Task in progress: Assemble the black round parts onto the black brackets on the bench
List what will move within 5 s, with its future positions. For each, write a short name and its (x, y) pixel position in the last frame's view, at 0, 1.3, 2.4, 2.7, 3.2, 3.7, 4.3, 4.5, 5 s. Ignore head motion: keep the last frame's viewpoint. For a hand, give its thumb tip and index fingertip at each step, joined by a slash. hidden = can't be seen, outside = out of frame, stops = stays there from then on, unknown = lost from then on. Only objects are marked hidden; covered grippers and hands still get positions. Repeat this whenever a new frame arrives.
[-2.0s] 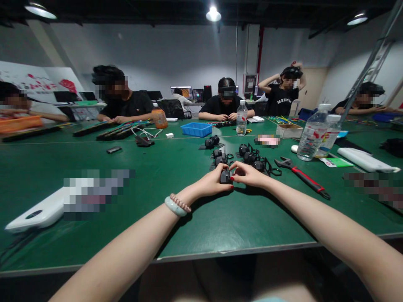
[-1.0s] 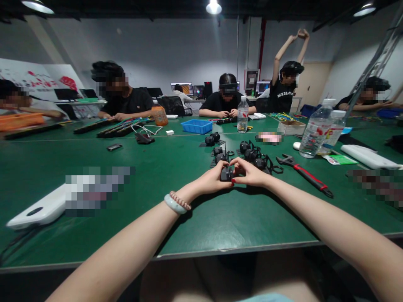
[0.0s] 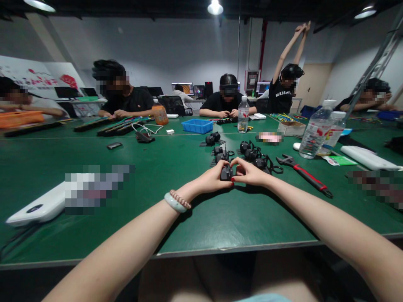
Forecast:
right hand: (234, 181)/(232, 170) (233, 175)/(232, 171) (234, 182)/(231, 170) (233, 181)/(231, 170) (233, 179)/(231, 170) (233, 177)/(231, 170) (232, 173)/(231, 172) stops

